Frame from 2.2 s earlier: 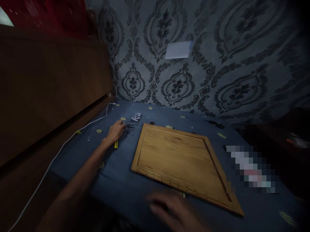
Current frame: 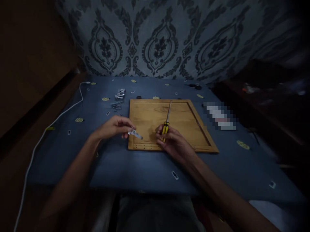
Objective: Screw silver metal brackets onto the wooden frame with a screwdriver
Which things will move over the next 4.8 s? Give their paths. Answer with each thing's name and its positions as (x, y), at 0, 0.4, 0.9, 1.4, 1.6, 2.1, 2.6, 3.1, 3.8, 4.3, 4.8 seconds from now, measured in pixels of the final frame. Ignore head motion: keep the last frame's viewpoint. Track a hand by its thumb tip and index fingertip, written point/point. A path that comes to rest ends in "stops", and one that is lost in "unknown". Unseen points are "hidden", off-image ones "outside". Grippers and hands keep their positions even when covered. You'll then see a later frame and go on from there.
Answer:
yellow and black screwdriver: (167, 124) (143, 142) (138, 144) (139, 143) (139, 142) (133, 122) (126, 109) (132, 107) (142, 126) (150, 129) (148, 131)
silver metal bracket: (135, 134) (140, 149) (139, 153) (138, 154) (137, 154) (128, 132) (118, 114) (124, 118) (134, 125) (142, 145) (141, 146)
left hand: (134, 131)/(134, 129) (143, 145)/(140, 143) (141, 144)/(137, 145) (136, 148)/(137, 150) (137, 147)/(137, 148) (129, 123)/(124, 125) (115, 111)/(113, 110) (114, 115)/(112, 110) (135, 120)/(132, 122) (144, 138)/(140, 138) (145, 156)/(141, 140)
right hand: (159, 134)/(160, 131) (141, 149)/(142, 148) (141, 148)/(135, 145) (141, 148)/(138, 148) (140, 148)/(142, 150) (124, 127)/(129, 128) (120, 111)/(119, 111) (125, 107)/(125, 108) (135, 129)/(135, 131) (141, 138)/(144, 134) (140, 138)/(144, 138)

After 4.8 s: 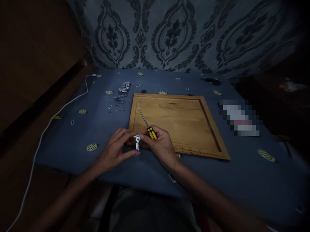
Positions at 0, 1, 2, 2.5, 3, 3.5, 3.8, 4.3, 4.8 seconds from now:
yellow and black screwdriver: (149, 128) (147, 134) (142, 139) stops
left hand: (141, 152)/(139, 136) (135, 154)/(135, 141) (135, 153)/(136, 142) (135, 153)/(137, 140) (134, 153)/(137, 141) (135, 152)/(137, 140) (136, 153)/(136, 140) stops
right hand: (137, 134)/(142, 135) (143, 137)/(143, 141) (140, 142)/(139, 143) stops

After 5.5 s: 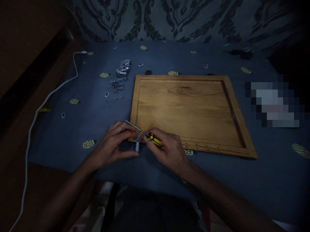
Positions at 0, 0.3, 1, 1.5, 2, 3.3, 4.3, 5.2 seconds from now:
yellow and black screwdriver: (147, 135) (156, 122) (159, 104) (163, 109) stops
small metal screw: (123, 97) (123, 97) (123, 97) hidden hidden (137, 136) stops
right hand: (146, 136)/(143, 138) (151, 125)/(150, 128) (156, 106)/(154, 102) (122, 98)/(125, 97) (126, 98)/(122, 98) (140, 133)/(136, 136) (138, 138)/(136, 142) (142, 142)/(136, 140)

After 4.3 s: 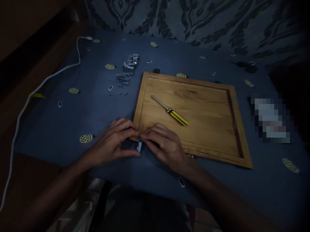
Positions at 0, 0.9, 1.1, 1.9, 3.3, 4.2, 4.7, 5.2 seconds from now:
yellow and black screwdriver: (170, 111) (170, 111) (170, 111) (170, 111) (170, 111) (209, 132) (168, 135) (161, 132)
right hand: (142, 138)/(139, 141) (145, 141)/(139, 139) (145, 141)/(139, 142) (145, 143)/(142, 146) (158, 129)/(151, 124) (216, 115)/(219, 114) (172, 135)/(178, 123) (166, 132)/(173, 121)

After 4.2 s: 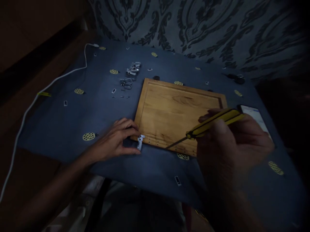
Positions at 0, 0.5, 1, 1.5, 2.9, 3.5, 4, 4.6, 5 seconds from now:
yellow and black screwdriver: (201, 130) (167, 131) (161, 129) (161, 130) (158, 122) (154, 121) (159, 118) (153, 119) (144, 125)
right hand: (207, 116)/(209, 116) (171, 131)/(175, 121) (165, 129)/(171, 119) (162, 128)/(166, 123) (152, 122)/(155, 111) (149, 126)/(148, 114) (149, 124)/(152, 113) (141, 124)/(149, 126) (135, 132)/(139, 129)

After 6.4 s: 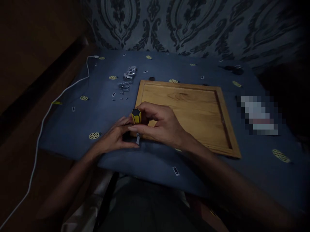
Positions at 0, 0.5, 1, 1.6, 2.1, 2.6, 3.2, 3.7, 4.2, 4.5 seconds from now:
yellow and black screwdriver: (137, 119) (140, 117) (139, 116) (142, 118) (140, 118) (148, 115) (152, 101) stops
small dark screw: (127, 99) (127, 99) (127, 99) (127, 99) (127, 99) (127, 99) (127, 99) (130, 109) (134, 123) (137, 133)
right hand: (125, 126)/(133, 121) (133, 122)/(128, 111) (131, 118)/(134, 120) (126, 123)/(142, 123) (124, 121)/(139, 119) (130, 113)/(145, 114) (152, 109)/(145, 110) (128, 100)/(128, 99) (130, 101)/(129, 102) (135, 136)/(142, 137)

